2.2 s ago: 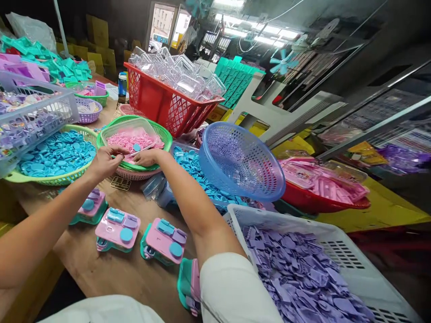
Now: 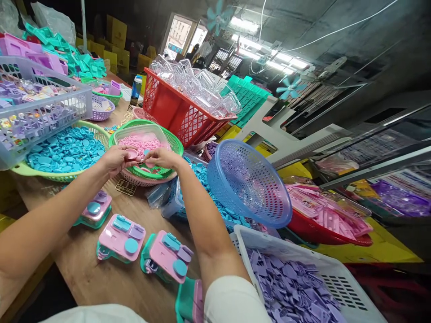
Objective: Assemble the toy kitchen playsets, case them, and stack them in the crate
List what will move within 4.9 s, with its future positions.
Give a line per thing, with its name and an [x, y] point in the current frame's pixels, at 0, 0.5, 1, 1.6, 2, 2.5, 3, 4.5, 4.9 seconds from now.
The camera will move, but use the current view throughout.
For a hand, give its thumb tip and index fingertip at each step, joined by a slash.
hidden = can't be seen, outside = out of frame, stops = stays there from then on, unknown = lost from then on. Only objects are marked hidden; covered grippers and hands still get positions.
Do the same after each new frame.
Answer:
left hand: [132, 159]/[139, 149] [140, 150]/[143, 146] [144, 146]/[144, 144] [144, 144]/[146, 145] [145, 144]/[147, 144] [136, 140]/[139, 136] [130, 141]/[131, 137] [129, 145]/[132, 142] [129, 145]/[134, 143]
right hand: [145, 163]/[142, 165] [142, 160]/[142, 163] [150, 157]/[147, 159] [152, 160]/[152, 160] [149, 146]/[159, 148] [155, 164]/[156, 167] [160, 168]/[156, 168] [139, 172]/[137, 177] [136, 172]/[146, 177]

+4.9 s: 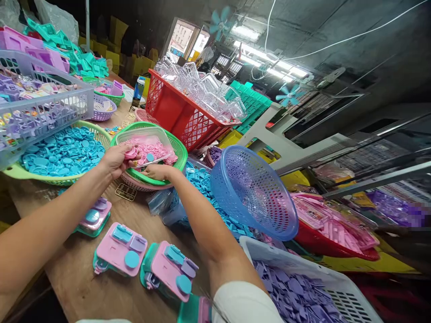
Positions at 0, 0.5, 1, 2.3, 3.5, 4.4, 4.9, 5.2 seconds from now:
left hand: [132, 148]/[137, 146] [133, 148]/[138, 146] [134, 148]/[140, 147] outside outside outside unknown
right hand: [137, 176]/[148, 181] [137, 157]/[146, 172] [136, 169]/[148, 172] outside outside outside unknown

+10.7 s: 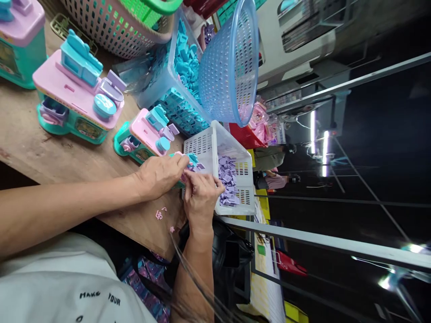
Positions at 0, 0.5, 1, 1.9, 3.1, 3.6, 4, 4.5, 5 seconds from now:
pink oval toy sink basin: hidden hidden hidden [157, 211] [158, 205] [149, 176] [139, 117] [141, 117] [143, 118]
left hand: [176, 168]/[179, 165] [172, 166]/[178, 161] [144, 185]/[140, 178] [176, 221]/[157, 207] [167, 213]/[162, 203] [158, 180]/[151, 172] [132, 156]/[141, 127] [127, 156]/[142, 124] [130, 154]/[147, 126]
right hand: [188, 174]/[182, 172] [184, 173]/[178, 165] [161, 210]/[160, 211] [166, 216]/[160, 210] [172, 205]/[162, 201] [138, 191]/[139, 178] [144, 128]/[142, 129] [147, 128]/[144, 126] [144, 134]/[137, 127]

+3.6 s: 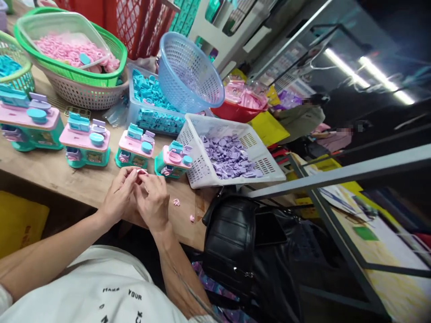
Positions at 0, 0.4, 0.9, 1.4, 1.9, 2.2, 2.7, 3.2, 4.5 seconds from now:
pink oval toy sink basin: [140, 172] [125, 140] [127, 140] [129, 140] [137, 137] stops
pink oval toy sink basin: hidden hidden hidden hidden [150, 185] [156, 181] [151, 190] [153, 193] [109, 170]
left hand: [139, 169]/[141, 170] [126, 164]/[124, 144] [125, 167]/[125, 142] [127, 164]/[131, 143] [147, 183]/[150, 174] [153, 179]/[149, 178] [154, 189]/[148, 191] [155, 191]/[148, 196] [117, 169]/[117, 176]
right hand: [133, 182]/[133, 175] [129, 144]/[130, 146] [131, 144]/[131, 144] [132, 148]/[128, 147] [178, 189]/[175, 186] [176, 199]/[176, 202] [167, 200]/[165, 200] [165, 195]/[162, 197] [113, 186]/[108, 175]

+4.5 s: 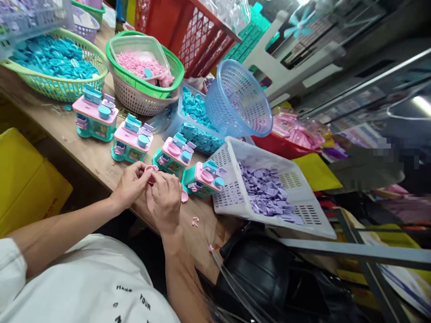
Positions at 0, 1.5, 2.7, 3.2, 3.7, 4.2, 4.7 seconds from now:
pink oval toy sink basin: [151, 170] [129, 138] [140, 132] stops
pink oval toy sink basin: [184, 196] [184, 196] hidden [174, 194] [176, 199] stops
left hand: [160, 170]/[154, 176] [118, 147]/[130, 136] [189, 197]/[188, 199] [180, 194]/[178, 191] [181, 198]/[175, 200] [173, 199]/[170, 202] [172, 200]/[171, 202]
right hand: [151, 184]/[150, 174] [132, 142]/[130, 145] [200, 219]/[196, 219] [191, 205]/[186, 199] [186, 201]/[182, 200] [180, 204]/[176, 206] [180, 205]/[177, 208]

